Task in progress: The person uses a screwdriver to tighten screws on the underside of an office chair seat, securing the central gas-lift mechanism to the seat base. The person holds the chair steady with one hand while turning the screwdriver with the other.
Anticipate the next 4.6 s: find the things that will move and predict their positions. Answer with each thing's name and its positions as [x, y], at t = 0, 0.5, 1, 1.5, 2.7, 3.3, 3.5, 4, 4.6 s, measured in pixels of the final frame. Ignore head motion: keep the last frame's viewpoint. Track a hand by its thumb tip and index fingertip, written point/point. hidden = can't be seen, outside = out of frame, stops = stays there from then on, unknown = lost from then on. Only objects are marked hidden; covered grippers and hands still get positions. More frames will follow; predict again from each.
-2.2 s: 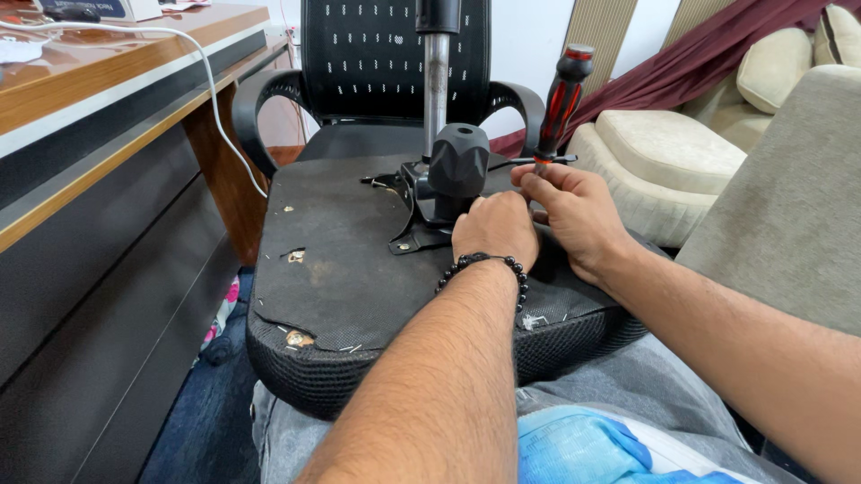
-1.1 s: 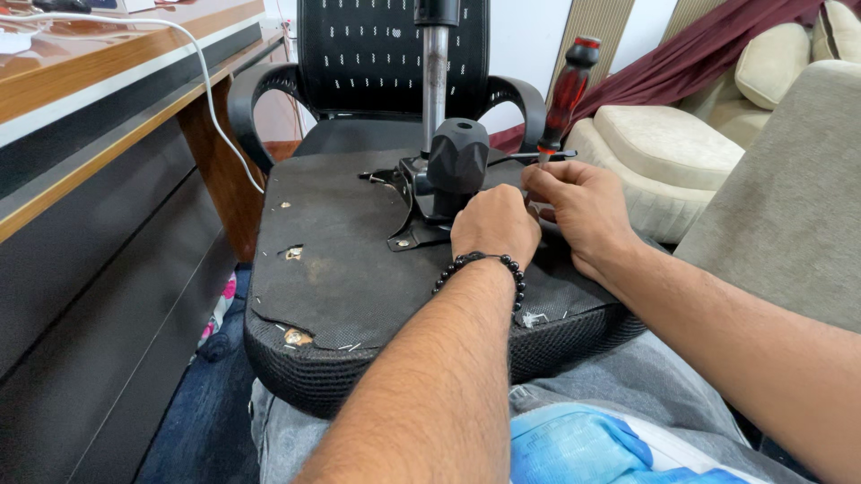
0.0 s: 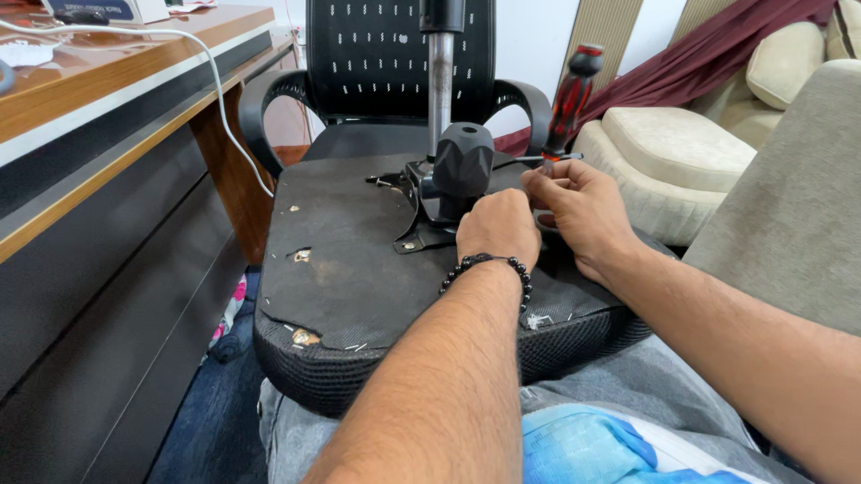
red and black screwdriver: [564, 121] [559, 122] [552, 116] [538, 121] [541, 127] [541, 127] [553, 130] [540, 127] [548, 120]
left hand: [523, 221]/[521, 217] [530, 214]/[518, 214] [531, 217]/[521, 218] [523, 215]/[520, 217] [532, 218]/[525, 217] [531, 207]/[515, 214] [540, 211]/[520, 212] [528, 216]/[520, 218] [533, 205]/[520, 212]

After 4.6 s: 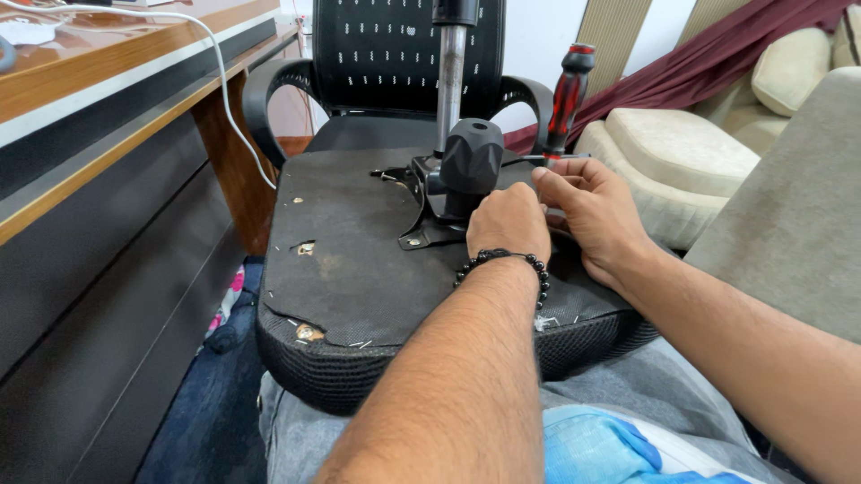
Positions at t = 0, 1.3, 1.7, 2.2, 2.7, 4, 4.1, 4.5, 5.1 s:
red and black screwdriver: [561, 118] [613, 139] [592, 126] [582, 121] [560, 120] stops
right hand: [542, 174]/[549, 175] [587, 134]/[568, 152] [559, 142]/[568, 147] [570, 148]/[556, 152] [549, 157]/[554, 143] [534, 175]/[544, 171] [535, 175]/[543, 175] [543, 170]/[529, 176] [545, 168]/[531, 179]

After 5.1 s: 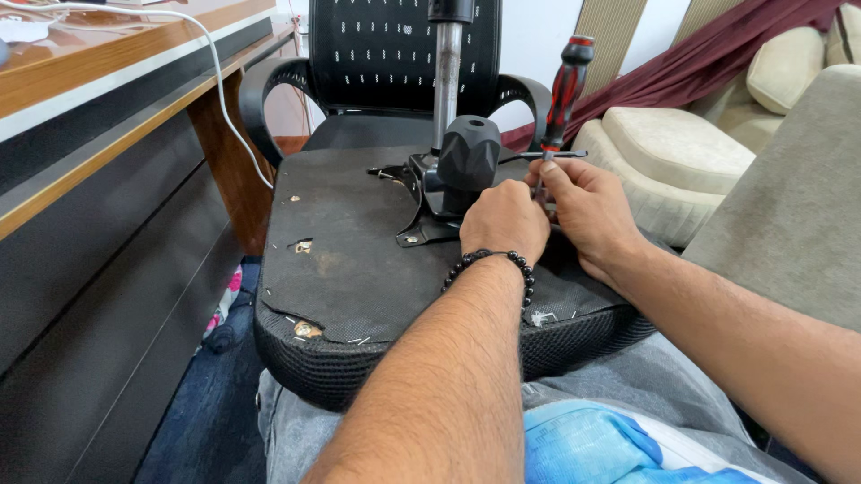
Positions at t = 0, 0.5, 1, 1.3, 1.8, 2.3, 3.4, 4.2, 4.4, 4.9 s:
red and black screwdriver: [558, 113] [561, 113] [557, 112] [574, 112] [577, 118] [564, 115] [568, 111] [568, 111] [577, 115] [578, 113]
right hand: [543, 165]/[528, 176] [540, 166]/[537, 173] [536, 169]/[538, 173] [544, 163]/[538, 176] [546, 165]/[550, 178] [539, 170]/[546, 172] [545, 164]/[537, 170] [547, 164]/[547, 163] [544, 167]/[554, 169] [550, 160]/[538, 166]

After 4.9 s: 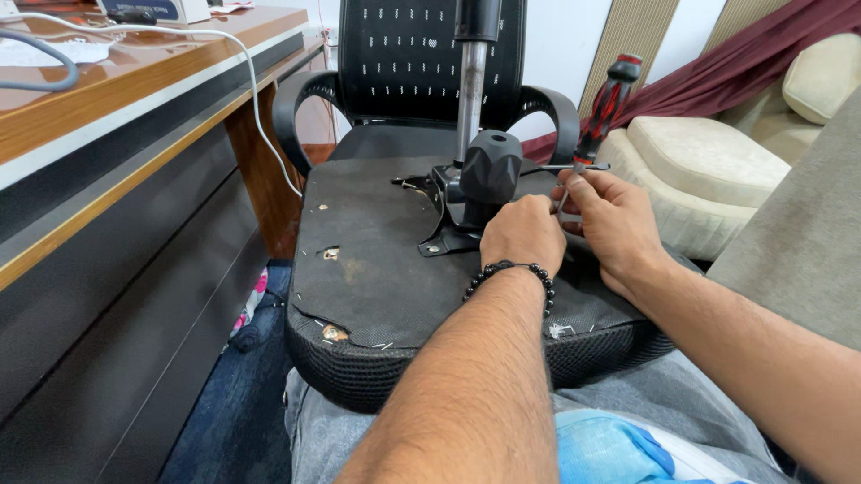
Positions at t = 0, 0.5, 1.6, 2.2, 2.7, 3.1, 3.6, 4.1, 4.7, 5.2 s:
red and black screwdriver: [597, 128] [588, 125] [580, 124] [575, 123] [579, 122] [588, 122] [568, 123] [566, 124] [587, 125] [580, 120]
right hand: [568, 173]/[556, 178] [564, 175]/[558, 180] [555, 182]/[563, 181] [556, 179]/[562, 176] [556, 179]/[566, 179] [568, 175]/[558, 180] [558, 175]/[542, 179] [551, 182]/[558, 185] [561, 174]/[564, 180] [558, 175]/[559, 176]

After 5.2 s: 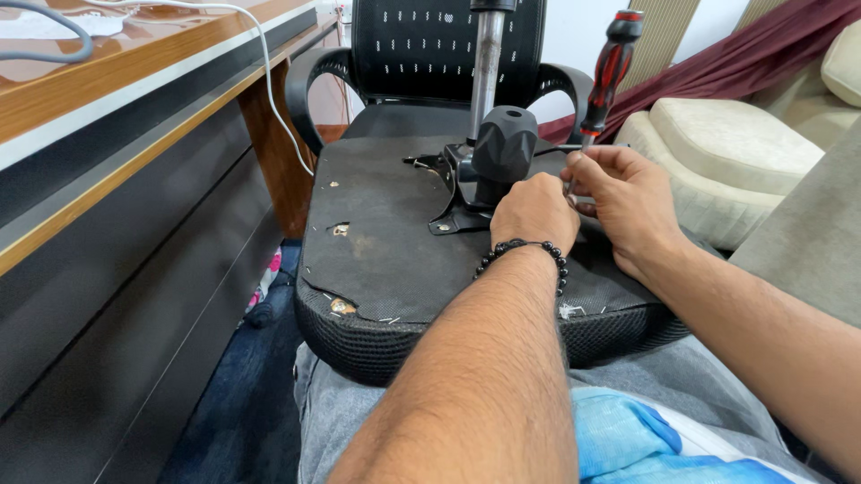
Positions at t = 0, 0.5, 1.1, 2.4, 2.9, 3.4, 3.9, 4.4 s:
red and black screwdriver: [600, 98] [595, 99] [615, 99] [630, 100] [612, 99] [615, 99] [611, 97] [624, 98]
right hand: [575, 157]/[575, 158] [582, 153]/[568, 158] [587, 153]/[578, 159] [592, 149]/[584, 156] [579, 152]/[570, 158] [576, 153]/[565, 158] [575, 154]/[566, 165] [584, 157]/[579, 160]

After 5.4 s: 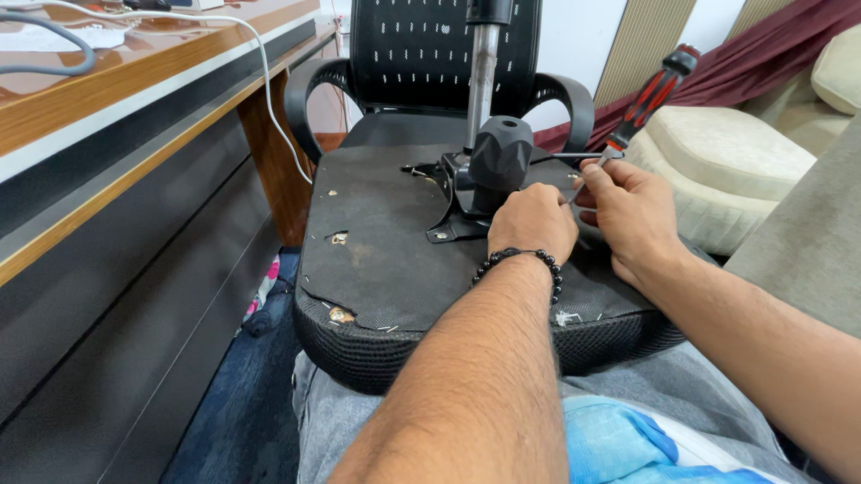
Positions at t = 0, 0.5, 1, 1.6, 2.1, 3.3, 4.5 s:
red and black screwdriver: [632, 122] [615, 111] [605, 108] [592, 108] [582, 113] [588, 110] [583, 118]
right hand: [587, 166]/[575, 175] [582, 163]/[589, 164] [584, 160]/[566, 163] [572, 168]/[563, 164] [569, 168]/[559, 166] [570, 169]/[566, 163] [567, 173]/[555, 168]

